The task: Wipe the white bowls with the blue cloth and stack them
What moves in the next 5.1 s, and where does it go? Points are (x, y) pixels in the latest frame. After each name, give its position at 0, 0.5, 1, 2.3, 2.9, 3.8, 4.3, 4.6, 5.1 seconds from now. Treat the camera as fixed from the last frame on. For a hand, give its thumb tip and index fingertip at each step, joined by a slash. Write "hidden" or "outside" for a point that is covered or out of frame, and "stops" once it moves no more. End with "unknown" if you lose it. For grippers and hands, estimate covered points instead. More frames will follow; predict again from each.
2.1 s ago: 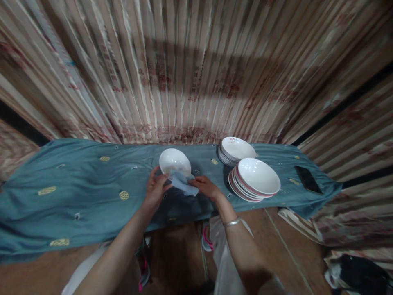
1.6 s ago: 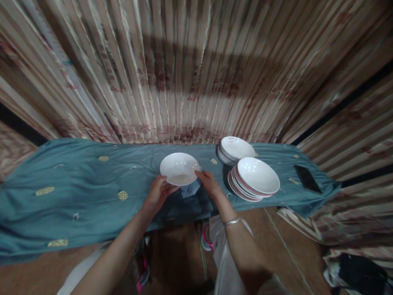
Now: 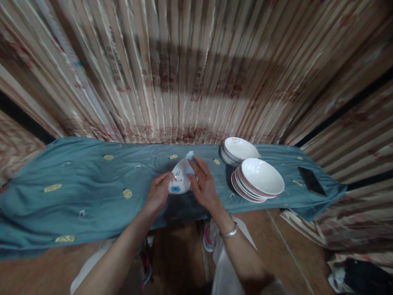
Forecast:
white bowl with blue flower pattern: (181, 177) (175, 180) (176, 178) (173, 175) (169, 177) (168, 171) (168, 173) (168, 175) (171, 177)
light blue cloth: (189, 161) (181, 168) (184, 166) hidden (184, 175) (175, 176) (173, 179) (179, 181) (185, 178)
left hand: (175, 173)/(176, 175) (173, 176)/(172, 175) (171, 175)/(172, 176) (161, 171)/(166, 170) (156, 172)/(161, 167) (161, 176)/(165, 171) unknown
right hand: (191, 175)/(187, 162) (181, 176)/(179, 162) (184, 175)/(181, 162) unknown

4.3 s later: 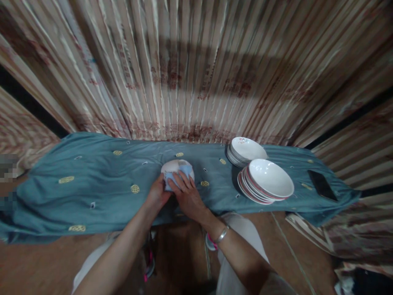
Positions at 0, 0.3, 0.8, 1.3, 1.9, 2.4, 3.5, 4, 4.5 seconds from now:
white bowl with blue flower pattern: (174, 171) (174, 172) (177, 174) (183, 173) (187, 175) hidden (184, 168) (187, 177) (186, 175)
light blue cloth: (179, 176) (184, 178) (190, 176) (199, 175) (194, 163) (183, 166) (184, 170) (194, 162) (203, 172)
right hand: (178, 193)/(167, 181) (184, 194)/(177, 179) (190, 181)/(192, 170) (202, 167)/(194, 164) (197, 158)/(191, 154) (175, 177)/(172, 165) (177, 185)/(171, 174) (195, 166)/(189, 157) (204, 166)/(197, 163)

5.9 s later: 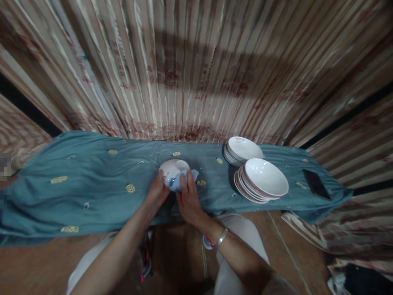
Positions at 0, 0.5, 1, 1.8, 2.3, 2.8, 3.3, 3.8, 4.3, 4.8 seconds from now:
light blue cloth: (184, 179) (182, 175) (190, 168) (191, 176) (186, 177) (181, 180) (183, 176) (188, 173) (188, 176) (188, 172)
left hand: (163, 171)/(170, 167) (168, 169)/(175, 170) (176, 170)/(179, 173) (168, 169)/(174, 169) (164, 171)/(171, 167) (163, 171)/(169, 167) (170, 169)/(177, 169) (170, 168)/(177, 169) (170, 167)/(176, 168) (176, 166)/(180, 170)
right hand: (180, 192)/(181, 174) (179, 184)/(179, 169) (191, 171)/(191, 162) (192, 176)/(191, 169) (186, 184)/(189, 172) (182, 189)/(181, 174) (184, 181)/(183, 166) (189, 178)/(189, 169) (188, 182)/(184, 173) (188, 177)/(190, 166)

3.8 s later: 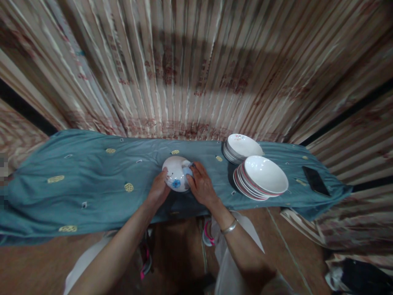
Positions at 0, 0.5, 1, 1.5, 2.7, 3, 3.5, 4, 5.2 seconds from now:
white bowl with blue flower pattern: (176, 174) (176, 173) (179, 172) (179, 172) (190, 175) (188, 174) (181, 177) hidden (180, 171)
light blue cloth: (187, 171) (186, 175) (187, 171) (188, 177) (192, 158) (198, 159) (196, 167) (189, 169) (182, 176)
left hand: (168, 167)/(175, 167) (169, 165)/(175, 167) (174, 165)/(179, 169) (172, 165)/(178, 169) (186, 176)/(184, 186) (182, 174)/(181, 184) (169, 170)/(176, 169) unknown
right hand: (188, 176)/(187, 167) (187, 180)/(183, 171) (187, 175)/(189, 164) (191, 176)/(187, 176) (194, 154)/(186, 157) (195, 153)/(191, 159) (194, 159)/(191, 167) (191, 169)/(190, 163) (185, 174)/(184, 161)

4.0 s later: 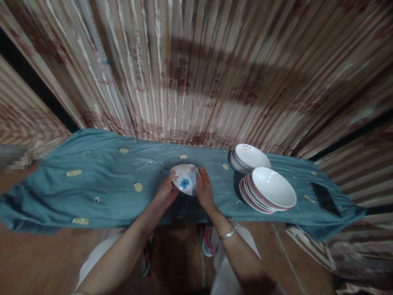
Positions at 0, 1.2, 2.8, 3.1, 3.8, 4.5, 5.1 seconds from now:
white bowl with blue flower pattern: hidden (189, 175) (193, 189) (195, 192) (190, 185) (199, 189) (197, 190)
light blue cloth: (196, 174) (190, 180) (210, 180) (208, 176) (202, 172) (211, 176) (204, 174)
right hand: (199, 174)/(197, 168) (193, 179)/(193, 166) (206, 171)/(199, 175) (204, 171)/(197, 175) (202, 175)/(198, 167) (210, 178)/(209, 168) (207, 173)/(206, 164)

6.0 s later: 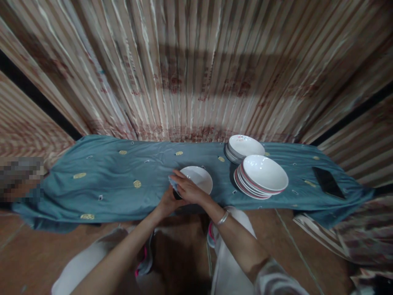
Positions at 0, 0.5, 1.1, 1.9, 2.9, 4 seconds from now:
light blue cloth: (174, 182) (192, 197) (184, 185) (197, 177) (185, 188) (198, 191)
right hand: (178, 186)/(168, 177) (194, 195)/(186, 197) (186, 184)/(181, 180) (202, 170)/(201, 170) (188, 193)/(182, 184) (200, 187)/(196, 190)

